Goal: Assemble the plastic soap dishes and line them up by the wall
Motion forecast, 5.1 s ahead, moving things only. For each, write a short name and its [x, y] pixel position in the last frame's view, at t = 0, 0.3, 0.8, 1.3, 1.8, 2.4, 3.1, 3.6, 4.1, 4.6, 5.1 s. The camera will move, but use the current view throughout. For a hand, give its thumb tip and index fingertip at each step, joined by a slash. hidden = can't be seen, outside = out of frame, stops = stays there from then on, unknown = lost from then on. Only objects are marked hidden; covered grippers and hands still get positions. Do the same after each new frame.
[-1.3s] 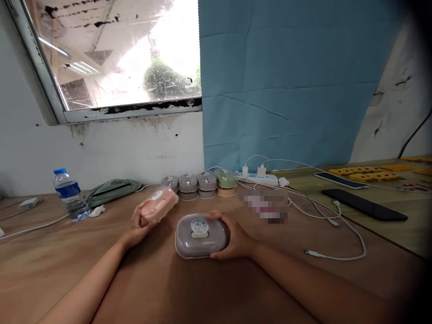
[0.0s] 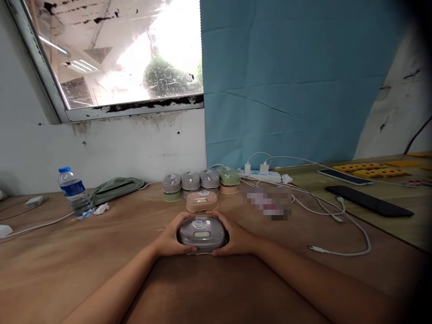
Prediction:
gray soap dish shell: [203, 236] [199, 242] [199, 240] [199, 240] [199, 240] [199, 239] [195, 229] [132, 195] [133, 196] [133, 196] [136, 196]
clear plastic lid: [201, 227] [188, 220] [154, 213] [133, 209] [145, 204] [155, 197] stops
cream soap dish tray: hidden hidden hidden hidden hidden hidden [195, 251] [195, 242] stops
left hand: [195, 251]/[195, 216] [180, 233]/[182, 210] unknown
right hand: [217, 257]/[209, 213] [215, 262]/[208, 210] [216, 262]/[205, 225] [216, 262]/[205, 225] [216, 263]/[205, 226] [215, 261]/[205, 224] [213, 253]/[208, 212] [219, 267]/[205, 218] [222, 272]/[204, 223] [218, 265]/[204, 224] [218, 265]/[204, 224]

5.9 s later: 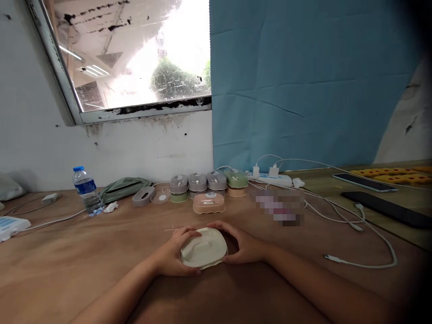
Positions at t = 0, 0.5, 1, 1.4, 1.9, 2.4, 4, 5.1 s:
cream soap dish tray: [204, 248] [134, 216] stops
pink soap dish shell: [209, 204] [209, 204] [209, 204] [209, 204] [208, 204] [210, 227] [211, 230] [204, 223]
clear plastic lid: [209, 197] [209, 197] [209, 197] [209, 197] [209, 198] [210, 219] [153, 194] [161, 192]
left hand: [197, 275]/[201, 236] [143, 219]/[126, 215] [140, 221]/[121, 214] [183, 218]/[177, 204] [208, 214]/[200, 197] [203, 240]/[202, 211] [162, 187]/[155, 184] [196, 225]/[192, 220]
right hand: [225, 262]/[211, 224] [221, 250]/[214, 223] [221, 246]/[214, 224] [222, 239]/[219, 238] [222, 237]/[218, 225] [219, 246]/[218, 208] [221, 251]/[216, 213] [224, 248]/[219, 209]

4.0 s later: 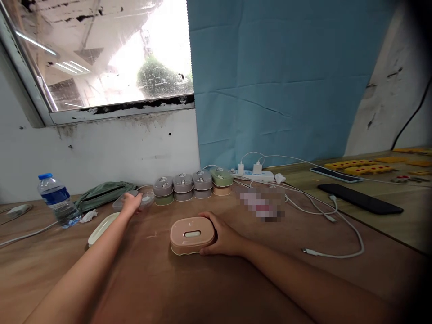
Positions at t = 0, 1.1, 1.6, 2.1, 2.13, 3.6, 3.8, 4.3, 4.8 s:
pink soap dish shell: [192, 235] [184, 229] [132, 187] [123, 191] [123, 192] [127, 195] [127, 195] [123, 197] [123, 197]
clear plastic lid: [134, 200] [144, 197] stops
cream soap dish tray: hidden [187, 247] [187, 239] [188, 239] [188, 238] [189, 238] [189, 238] [190, 238] [129, 211]
left hand: [144, 191]/[137, 188] [178, 230]/[174, 225] [130, 187]/[123, 193] [130, 188]/[112, 193] [130, 188]/[112, 193] [138, 192]/[115, 193] [136, 192]/[114, 196] [182, 237]/[183, 216] [139, 217]/[125, 213]

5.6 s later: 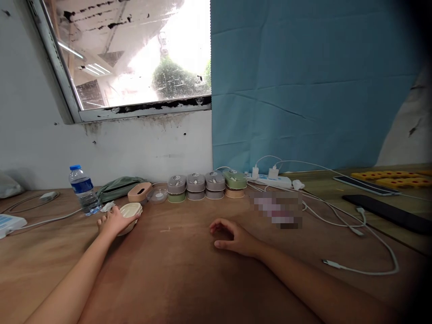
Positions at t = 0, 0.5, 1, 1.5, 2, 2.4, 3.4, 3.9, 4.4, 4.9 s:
gray soap dish shell: [176, 184] [176, 184] [178, 184] [177, 182] [169, 182] [189, 238] [192, 240] stops
clear plastic lid: hidden hidden [178, 179] [177, 179] [168, 177] [187, 229] [149, 187] [155, 191] [159, 191] [160, 190]
left hand: [139, 213]/[116, 209] [177, 192]/[168, 178] [185, 188]/[173, 178] [184, 187]/[172, 178] [172, 189]/[161, 180] [177, 256]/[178, 225] [134, 183]/[142, 186] [154, 184]/[151, 184] [154, 197]/[159, 196] [156, 197]/[159, 197]
right hand: [215, 244]/[211, 229] [215, 245]/[211, 230] [216, 244]/[212, 230] [216, 244]/[212, 229] [216, 240]/[213, 225] [217, 231]/[219, 217] [216, 238]/[213, 225] stops

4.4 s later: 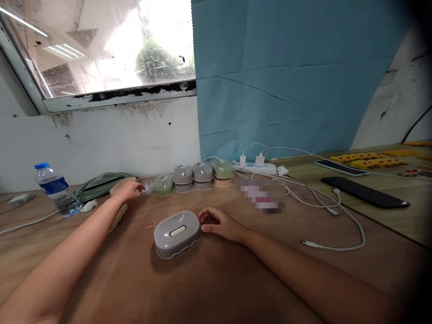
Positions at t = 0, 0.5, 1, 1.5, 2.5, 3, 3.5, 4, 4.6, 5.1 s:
gray soap dish shell: [177, 234] [177, 234] [177, 234] [177, 234] [177, 224] [186, 218] [181, 210] [120, 179] [124, 182] [125, 181]
left hand: [139, 193]/[145, 191] [141, 193]/[145, 192] [142, 193]/[146, 192] [144, 193]/[147, 190] [175, 235]/[176, 213] [189, 236]/[176, 211] [183, 221]/[174, 208] [129, 177]/[111, 174] [132, 181]/[114, 178] [134, 182]/[115, 178]
right hand: [201, 228]/[199, 218] [201, 229]/[199, 219] [201, 229]/[199, 219] [201, 229]/[199, 219] [204, 229]/[200, 215] [204, 218]/[202, 220] [210, 204]/[210, 206] [213, 201]/[214, 201] stops

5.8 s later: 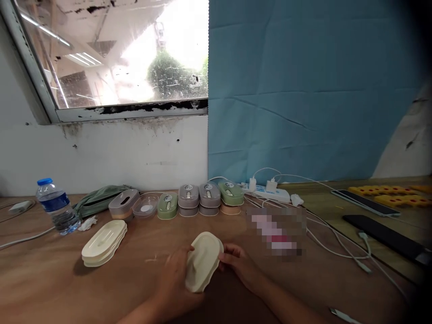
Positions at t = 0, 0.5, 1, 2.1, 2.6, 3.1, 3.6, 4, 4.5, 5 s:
cream soap dish tray: [204, 261] [120, 224] [105, 234] [103, 236] [98, 239] stops
green soap dish: [167, 205] [167, 205] [167, 205] [167, 205] [167, 204] [168, 215] [181, 270] [187, 277] stops
clear plastic lid: [167, 199] [167, 199] [167, 199] [167, 199] [167, 197] [167, 206] [184, 254] [184, 253] [151, 215] [150, 192]
left hand: [201, 293]/[194, 250] [134, 238]/[107, 225] [117, 241]/[91, 230] [112, 240]/[88, 228] [172, 227]/[173, 213] [173, 231]/[171, 214] [174, 300]/[172, 254] [174, 286]/[171, 244] [156, 232]/[138, 217] [132, 198]/[148, 199]
right hand: [217, 254]/[216, 257] [217, 247]/[216, 250] [216, 249]/[215, 249] [217, 252]/[216, 252] [217, 254]/[217, 254] [216, 254]/[217, 255] [214, 259]/[215, 258] [213, 264]/[212, 254] [212, 269]/[210, 259] [214, 269]/[212, 259]

